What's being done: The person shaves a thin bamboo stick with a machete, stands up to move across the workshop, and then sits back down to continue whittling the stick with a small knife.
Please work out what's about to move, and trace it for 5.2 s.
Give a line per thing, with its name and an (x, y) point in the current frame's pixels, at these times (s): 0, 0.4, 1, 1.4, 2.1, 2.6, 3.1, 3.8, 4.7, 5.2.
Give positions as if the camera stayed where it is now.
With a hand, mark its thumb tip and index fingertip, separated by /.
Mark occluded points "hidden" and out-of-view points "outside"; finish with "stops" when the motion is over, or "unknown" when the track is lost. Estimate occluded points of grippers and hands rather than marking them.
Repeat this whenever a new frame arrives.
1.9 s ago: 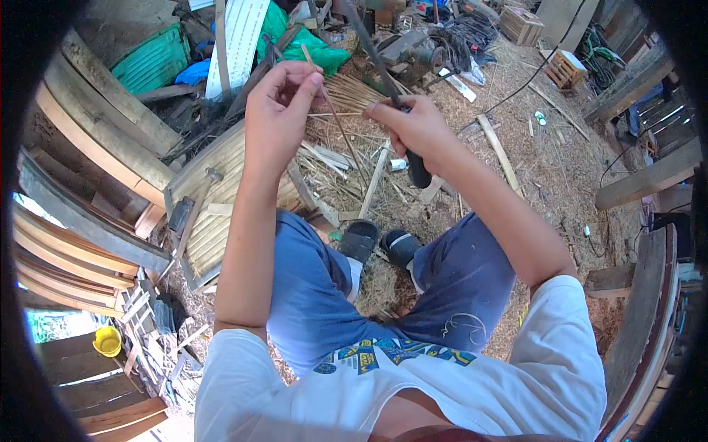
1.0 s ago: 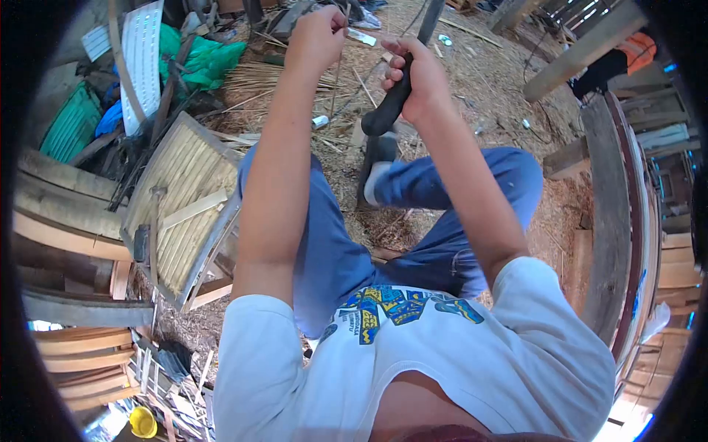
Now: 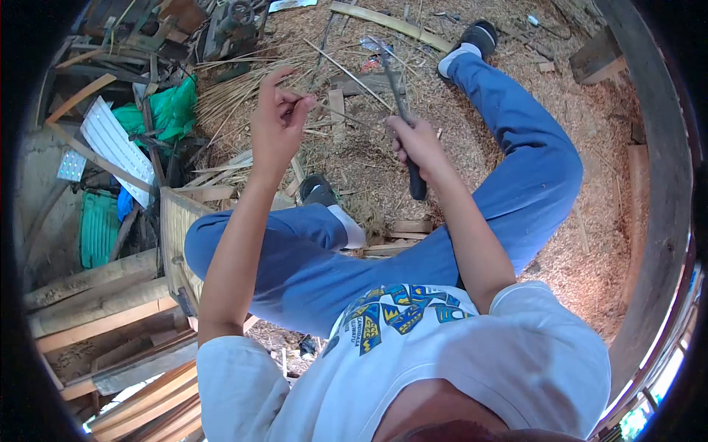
machete with black handle: (402, 112) (373, 115) (356, 115) (349, 129) (362, 127) (348, 133) (326, 131) (326, 132) (335, 127) (333, 135)
thin bamboo stick: (335, 112) (332, 61) (321, 121) (333, 131) (345, 130) (341, 146) (350, 144) (351, 140) stops
left hand: (309, 100)/(300, 80) (324, 94)/(327, 67) (309, 118)/(304, 117) (321, 133)/(315, 137) (323, 131)/(317, 140) (324, 152)/(315, 155) (328, 155)/(318, 154) (322, 151)/(314, 156) (321, 141)/(312, 146) (326, 143)/(318, 148)
right hand: (391, 121)/(394, 131) (363, 139)/(381, 119) (367, 137)/(365, 130) (362, 150)/(368, 161) (379, 143)/(371, 160) (365, 151)/(359, 178) (350, 159)/(349, 173) (346, 155)/(348, 166) (353, 148)/(355, 162) (354, 154)/(357, 167)

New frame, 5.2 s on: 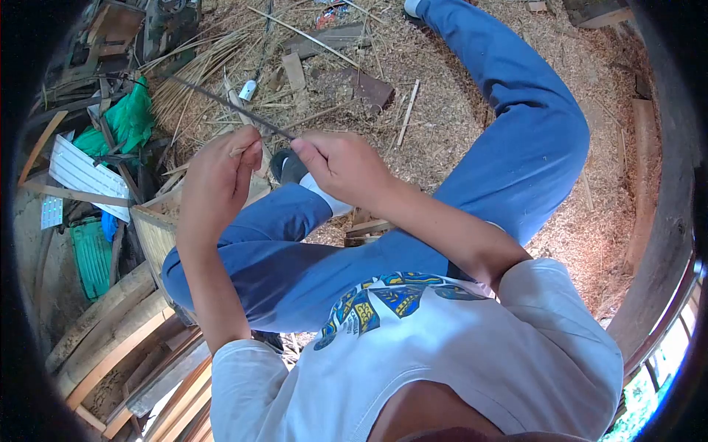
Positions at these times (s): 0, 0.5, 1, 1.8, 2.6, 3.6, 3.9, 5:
machete with black handle: (269, 126) (274, 118) (281, 111) (301, 107) (348, 108) (329, 113) (328, 113) (295, 120)
thin bamboo stick: (285, 128) (283, 127) (291, 126) (278, 120) (269, 123) (258, 103) (234, 103) (258, 103)
left hand: (257, 145)/(249, 153) (244, 141)/(237, 154) (260, 141)/(253, 153) (242, 130)/(242, 149) (244, 128)/(246, 145) (207, 101)/(226, 100) (181, 104)/(203, 103) (216, 105)/(220, 97)
right hand: (298, 145)/(308, 156) (297, 136)/(310, 151) (303, 134)/(313, 148) (315, 125)/(324, 143) (348, 119)/(354, 135) (336, 118)/(341, 143) (334, 121)/(339, 147) (308, 138)/(318, 146)

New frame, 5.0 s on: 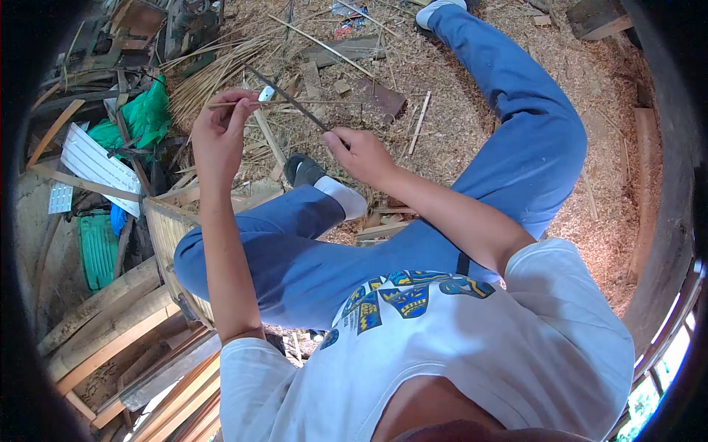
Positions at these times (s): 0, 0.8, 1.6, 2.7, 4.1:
machete with black handle: (315, 122) (334, 118) (339, 117) (345, 123) (383, 133)
thin bamboo stick: (283, 102) (284, 110) (282, 107) (270, 104) (254, 93)
left hand: (244, 99)/(248, 93) (251, 101)/(254, 97) (250, 98)/(254, 96) (228, 99)/(235, 96) (210, 81)/(224, 73)
right hand: (327, 138)/(335, 147) (343, 129)/(351, 146) (345, 125)/(351, 141) (348, 129)/(356, 144) (382, 146)/(392, 144)

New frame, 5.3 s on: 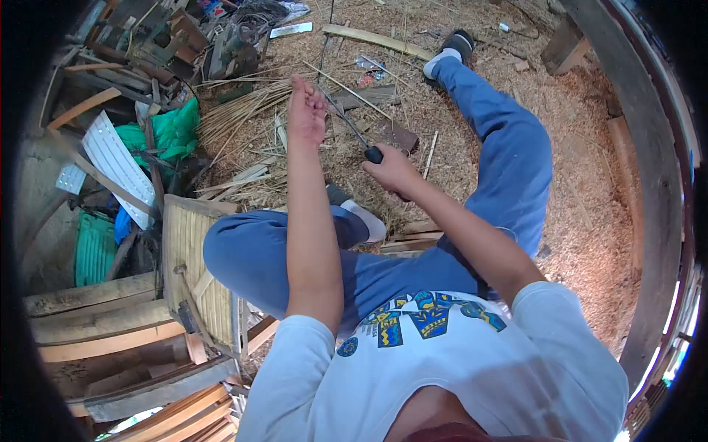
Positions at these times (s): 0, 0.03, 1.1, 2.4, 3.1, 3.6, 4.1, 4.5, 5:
machete with black handle: (362, 138) (364, 139) (363, 151) (391, 127) (420, 117) stops
thin bamboo stick: (330, 105) (329, 105) (352, 148) (335, 129) (330, 130) (328, 133) (323, 135) (314, 137) (314, 136)
left hand: (287, 78)/(308, 91) (286, 81)/(310, 95) (288, 123)/(311, 142) (270, 133)/(275, 128) (209, 164)/(211, 164) (201, 164)/(207, 166) (207, 162)/(213, 159) (214, 159)/(214, 144) (265, 138)/(253, 133)
right hand: (364, 164)/(371, 163) (367, 166)/(374, 165) (369, 163)/(374, 177) (378, 142)/(387, 150) (404, 123)/(407, 130) stops

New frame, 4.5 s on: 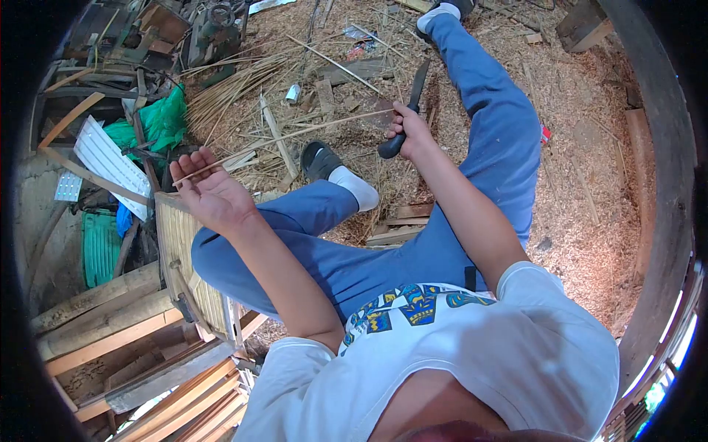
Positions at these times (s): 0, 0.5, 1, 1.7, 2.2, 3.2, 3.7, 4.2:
machete with black handle: (414, 102) (413, 104) (412, 105) (407, 102) (400, 102) (334, 129) (337, 135) (350, 149)
thin bamboo stick: (282, 137) (286, 131) (285, 128) (317, 118) (327, 116) (324, 112) (330, 113) (318, 121)
left hand: (179, 180)/(177, 165) (233, 142)/(222, 136) (222, 144)/(218, 133) (286, 117)/(284, 105) (298, 114)/(296, 103) (308, 114)/(307, 110) (310, 114)/(309, 112) (295, 123)/(295, 121)
right hand: (394, 103)/(397, 111) (394, 102)/(397, 110) (393, 104)/(396, 110) (388, 114)/(393, 119) (384, 116)/(388, 120) (341, 149)/(355, 167) (350, 167)/(358, 169) (360, 177)/(367, 177)

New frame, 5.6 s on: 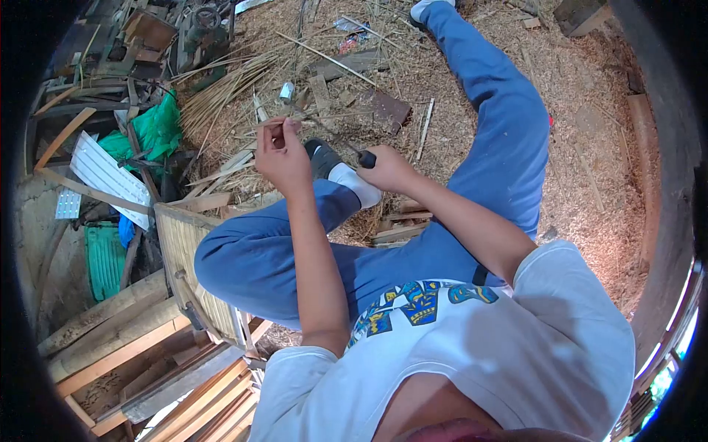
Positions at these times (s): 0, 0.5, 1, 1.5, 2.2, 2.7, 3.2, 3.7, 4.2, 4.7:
machete with black handle: (347, 145) (367, 140) (372, 144) (395, 148) (397, 150) (388, 151) (381, 153) (374, 155) (357, 150) (339, 148)
thin bamboo stick: (310, 122) (307, 124) (295, 118) (285, 128) (286, 130) (288, 132) (290, 131) (296, 131) (299, 132) (303, 131)
left hand: (287, 120)/(287, 120) (277, 122)/(278, 122) (268, 119)/(268, 118) (264, 125)/(264, 125) (262, 128)/(263, 127) (264, 131)/(262, 134) (265, 132)/(263, 136) (265, 129)/(265, 132) (265, 133)/(265, 137) (273, 129)/(276, 132)
right hand: (361, 171)/(369, 170) (370, 163)/(381, 168) (378, 164)/(390, 169) (395, 169)/(404, 175) (400, 172)/(408, 179) (390, 172)/(402, 179) (380, 176)/(393, 177) (376, 175)/(388, 178) (367, 177)/(377, 177) (347, 177)/(359, 175)

